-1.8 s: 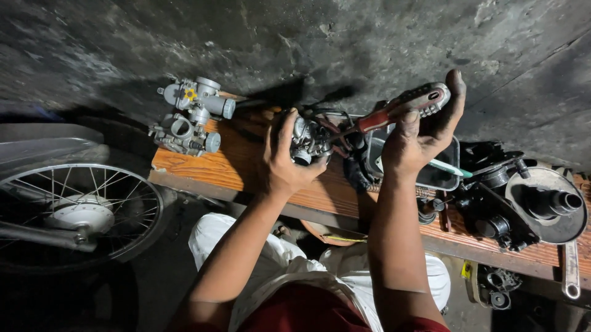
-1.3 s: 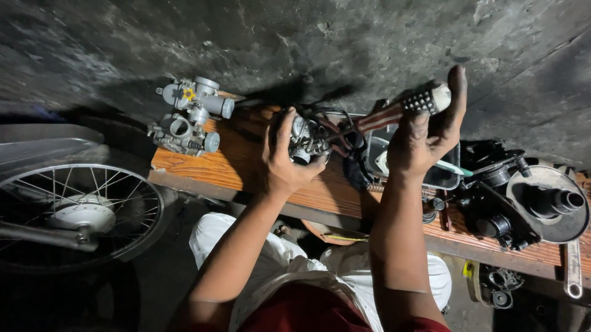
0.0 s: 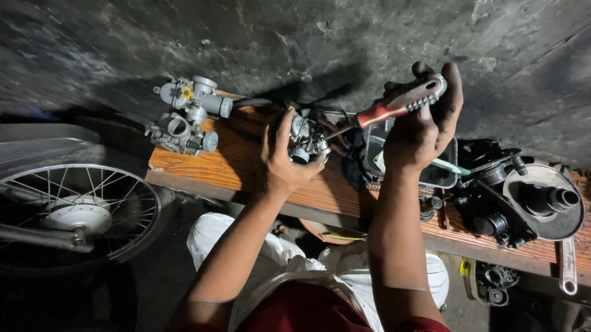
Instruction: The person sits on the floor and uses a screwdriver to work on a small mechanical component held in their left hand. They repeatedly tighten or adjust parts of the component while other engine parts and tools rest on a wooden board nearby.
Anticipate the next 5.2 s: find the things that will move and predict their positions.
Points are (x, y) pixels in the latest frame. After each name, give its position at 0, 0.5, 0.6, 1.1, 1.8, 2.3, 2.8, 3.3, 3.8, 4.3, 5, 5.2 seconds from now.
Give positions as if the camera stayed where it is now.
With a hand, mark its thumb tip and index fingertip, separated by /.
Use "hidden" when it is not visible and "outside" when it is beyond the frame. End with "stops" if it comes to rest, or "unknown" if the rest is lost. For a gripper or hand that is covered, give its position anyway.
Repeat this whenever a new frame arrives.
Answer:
screwdriver with stars-and-stripes handle: (390, 108) (391, 107) (391, 107) (392, 109) (386, 99) (357, 110) (343, 117) stops
right hand: (423, 108)/(451, 69) (421, 107)/(466, 62) (429, 102)/(452, 64) (426, 110)/(458, 70) (416, 83)/(457, 75) (370, 105)/(399, 105) (361, 118)/(378, 115) (323, 138)/(332, 140) (322, 140)/(333, 141) (318, 141)/(324, 138) (319, 140)/(333, 141) (323, 142)/(327, 142)

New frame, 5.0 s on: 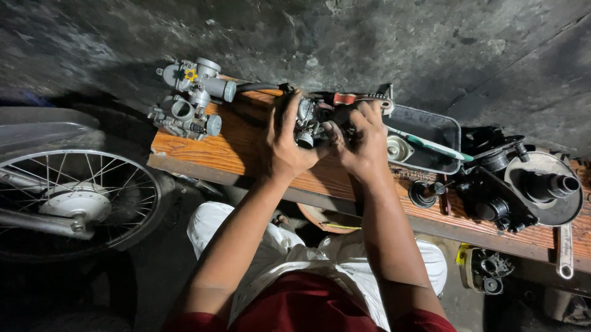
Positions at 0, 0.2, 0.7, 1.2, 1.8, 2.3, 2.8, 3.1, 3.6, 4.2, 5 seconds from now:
right hand: (325, 124)/(339, 125) (329, 126)/(333, 125) (327, 126)/(335, 124) (331, 125)/(333, 121) (357, 124)/(359, 118) (388, 167)/(393, 164) (377, 173)/(386, 166) (377, 172)/(384, 166) (382, 171)/(389, 166) (339, 131)/(344, 125) (339, 142)/(345, 128)

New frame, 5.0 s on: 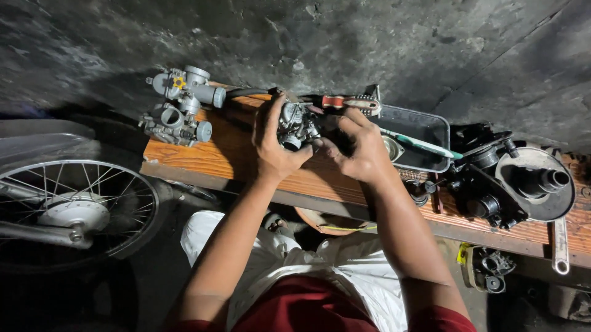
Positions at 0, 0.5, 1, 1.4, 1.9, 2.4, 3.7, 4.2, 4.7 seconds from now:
left hand: (314, 142)/(286, 96) (304, 133)/(284, 95) (313, 136)/(281, 96) (314, 131)/(281, 96) (317, 137)/(284, 98) (318, 140)/(286, 99) (320, 146)/(294, 103) stops
right hand: (322, 143)/(326, 130) (318, 143)/(324, 139) (317, 141)/(318, 135) (320, 135)/(319, 126) (362, 162)/(371, 156) (357, 163)/(364, 161) (330, 143)/(328, 135) (331, 146)/(332, 139) (335, 140)/(340, 135)

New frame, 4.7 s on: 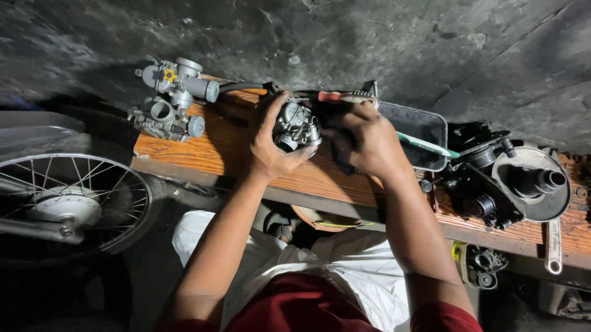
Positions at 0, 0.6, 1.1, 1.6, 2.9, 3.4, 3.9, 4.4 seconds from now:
screwdriver with stars-and-stripes handle: (333, 96) (336, 99) (353, 97) (386, 121) (383, 120) (384, 119) (381, 115) (377, 118)
right hand: (334, 137)/(339, 132) (355, 119)/(372, 91) (372, 107)/(393, 83) (428, 121)/(433, 97) (421, 116)/(429, 95) (414, 115)/(426, 95) (419, 123)/(432, 83) (395, 132)/(433, 87)

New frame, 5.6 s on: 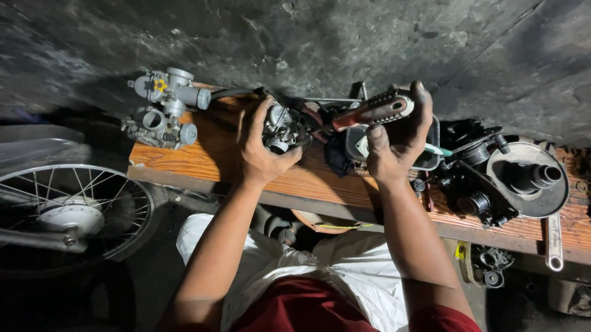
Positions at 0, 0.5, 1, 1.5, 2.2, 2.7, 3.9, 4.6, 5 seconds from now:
screwdriver with stars-and-stripes handle: (361, 116) (361, 113) (360, 112) (360, 112) (361, 112) (363, 118) (383, 125) (345, 109) (341, 107)
right hand: (377, 126)/(425, 87) (375, 121)/(418, 86) (378, 119)/(425, 85) (373, 121)/(425, 80) (380, 121)/(437, 79) (376, 128)/(423, 90) (393, 119)/(431, 83) (349, 118)/(400, 104) (338, 116)/(365, 102)

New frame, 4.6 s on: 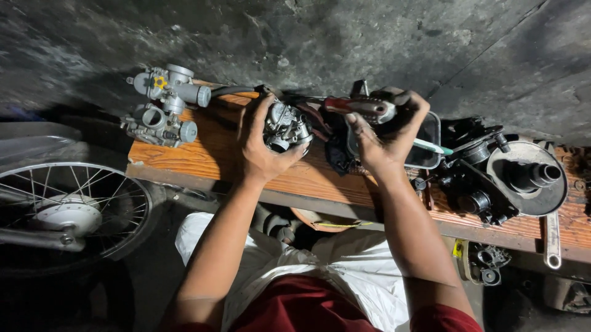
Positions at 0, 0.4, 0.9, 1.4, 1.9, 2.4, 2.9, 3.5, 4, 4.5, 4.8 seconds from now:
screwdriver with stars-and-stripes handle: (346, 106) (342, 104) (341, 102) (335, 101) stops
small metal carburetor cover: (303, 131) (302, 131) (300, 129) (302, 131) (303, 132) (304, 132) (307, 133) (313, 130) (332, 124) (336, 122) (336, 122)
right hand: (350, 115)/(401, 100) (339, 113)/(366, 99) (340, 113)/(361, 97) (333, 124)/(347, 102) (320, 141)/(304, 119) (319, 146)/(309, 121) (322, 142)/(330, 137) (329, 146)/(340, 140) (341, 123)/(338, 120) (345, 121)/(344, 116) (345, 121)/(344, 117)

